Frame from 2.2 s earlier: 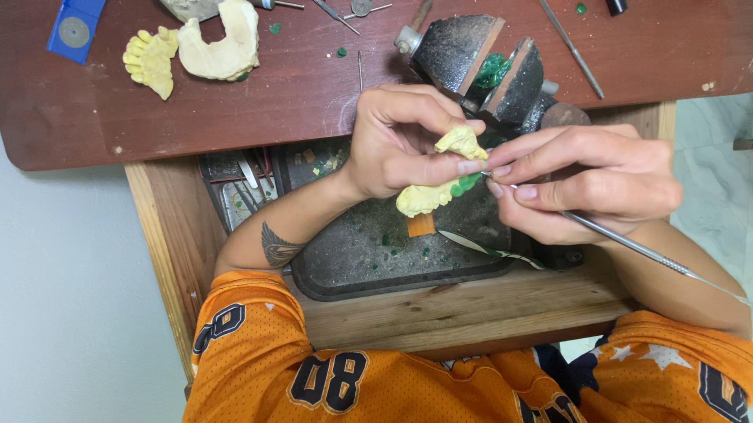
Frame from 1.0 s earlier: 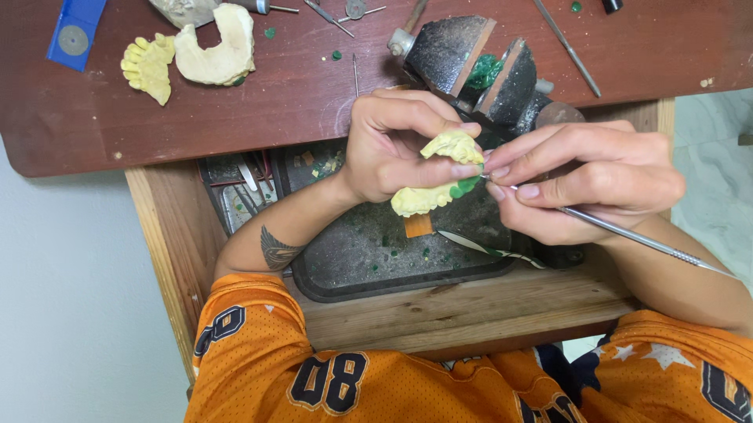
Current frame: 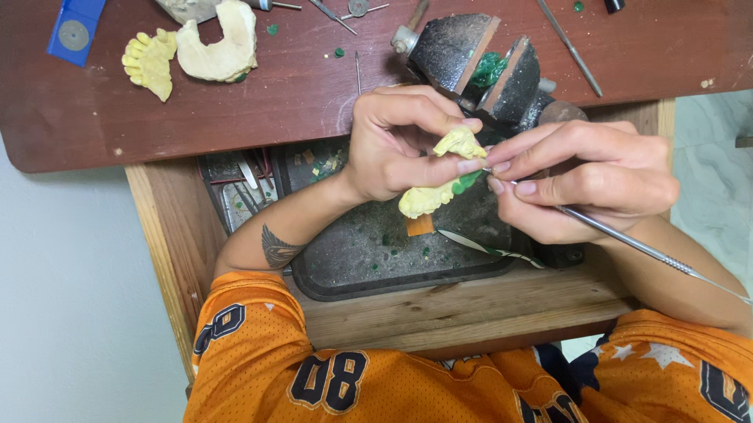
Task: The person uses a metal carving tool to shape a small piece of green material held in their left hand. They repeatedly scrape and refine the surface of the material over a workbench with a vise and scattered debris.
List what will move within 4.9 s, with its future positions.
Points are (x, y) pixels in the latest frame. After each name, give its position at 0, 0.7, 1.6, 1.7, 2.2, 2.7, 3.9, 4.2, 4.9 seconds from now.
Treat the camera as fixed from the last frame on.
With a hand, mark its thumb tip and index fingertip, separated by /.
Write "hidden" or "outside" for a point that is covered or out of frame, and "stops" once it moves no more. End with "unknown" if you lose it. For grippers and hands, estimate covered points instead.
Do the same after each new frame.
metal carving tool: (618, 235) (621, 218) (625, 222) (624, 221) (626, 217) (627, 221) (618, 227) (617, 227) (605, 230)
left hand: (474, 165)/(465, 137) (475, 171)/(467, 148) (476, 173)/(471, 144) (475, 170)/(474, 140) (477, 170)/(479, 136) (476, 181)/(481, 138) (473, 168)/(467, 147) (473, 170)/(467, 149) (473, 170)/(474, 142)
right hand: (484, 182)/(519, 189) (495, 184)/(532, 189) (491, 192)/(533, 197) (492, 189)/(536, 196) (498, 184)/(542, 189) (496, 193)/(538, 199) (492, 192)/(529, 200) (492, 202)/(525, 203) (493, 190)/(527, 198)

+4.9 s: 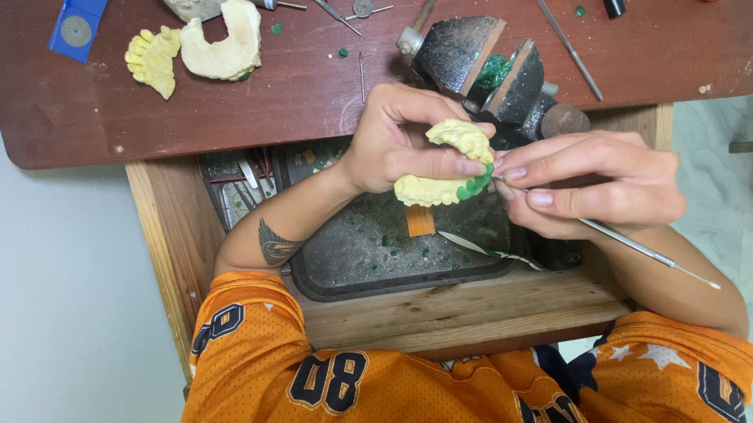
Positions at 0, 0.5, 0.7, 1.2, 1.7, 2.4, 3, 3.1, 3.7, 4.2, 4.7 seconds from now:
yellow dental cast with green wax: (449, 167) (450, 169) (450, 168) (449, 169) (451, 171) (450, 171) (453, 181) stops
metal carving tool: (607, 231) (622, 228) (622, 228) (620, 228) (620, 228) (622, 222) (628, 211) stops
right hand: (495, 192)/(530, 199) (498, 204)/(532, 200) (495, 201)/(531, 202) (494, 210)/(529, 205) (489, 214)/(521, 207) (494, 192)/(531, 194) (500, 191)/(540, 192) (500, 188)/(540, 191) (498, 191)/(536, 193) (501, 187)/(540, 190) (492, 193)/(532, 194)

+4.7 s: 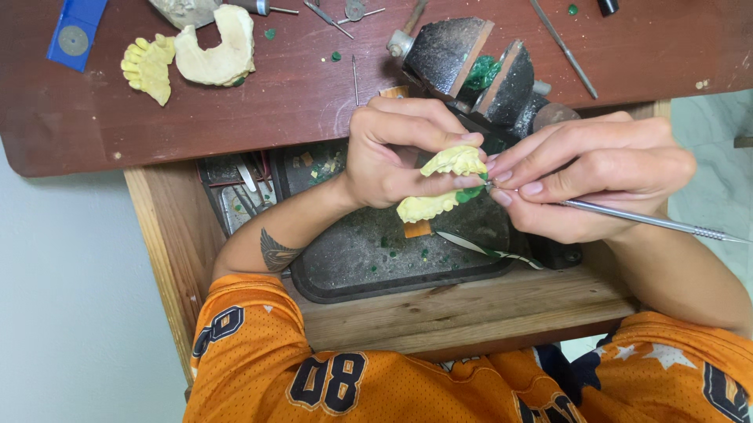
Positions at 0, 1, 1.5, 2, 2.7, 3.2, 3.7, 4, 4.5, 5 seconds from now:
metal carving tool: (620, 214) (618, 222) (616, 222) (617, 223) (624, 219) (616, 229) (621, 204) stops
left hand: (475, 184)/(474, 146) (461, 200)/(472, 155) (462, 194)/(473, 150) (462, 192)/(471, 154) (466, 193)/(473, 151) (478, 163)/(467, 121) (461, 205)/(468, 138) (459, 199)/(468, 134) (463, 197)/(467, 132) (467, 200)/(469, 133)
right hand: (485, 193)/(524, 194) (487, 212)/(535, 209) (484, 207)/(533, 208) (481, 214)/(530, 210) (498, 200)/(539, 199) (496, 176)/(532, 183) (495, 173)/(538, 181) (489, 174)/(530, 182) (485, 176)/(523, 183) (486, 181)/(520, 184)

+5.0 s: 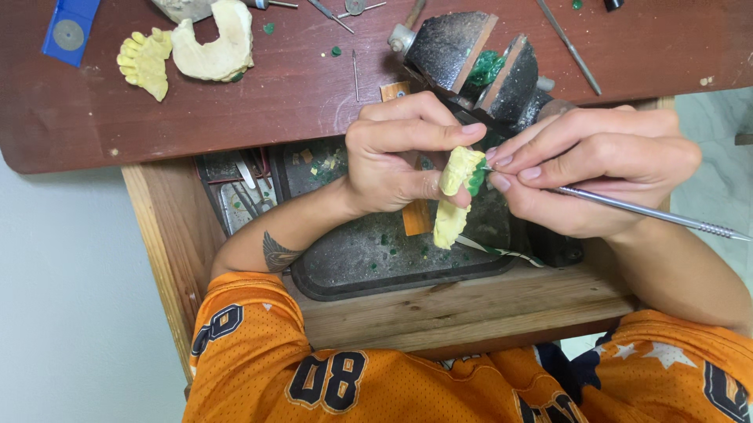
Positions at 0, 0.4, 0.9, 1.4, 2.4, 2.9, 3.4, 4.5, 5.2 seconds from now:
yellow dental cast with green wax: (459, 192) (460, 193) (460, 191) (455, 188) (448, 182) stops
left hand: (469, 199)/(471, 130) (470, 198)/(472, 132) (473, 197)/(471, 129) (469, 186)/(473, 124) (470, 171)/(477, 132) (466, 172)/(478, 133) (467, 175)/(479, 135) (464, 183)/(478, 138) (466, 170)/(478, 131)
right hand: (488, 179)/(523, 182) (486, 181)/(521, 182) (489, 177)/(522, 180) (491, 171)/(536, 182) (490, 185)/(530, 188) (486, 190)/(526, 189) (490, 189)/(530, 187) (486, 199)/(527, 195) (488, 201)/(526, 191)

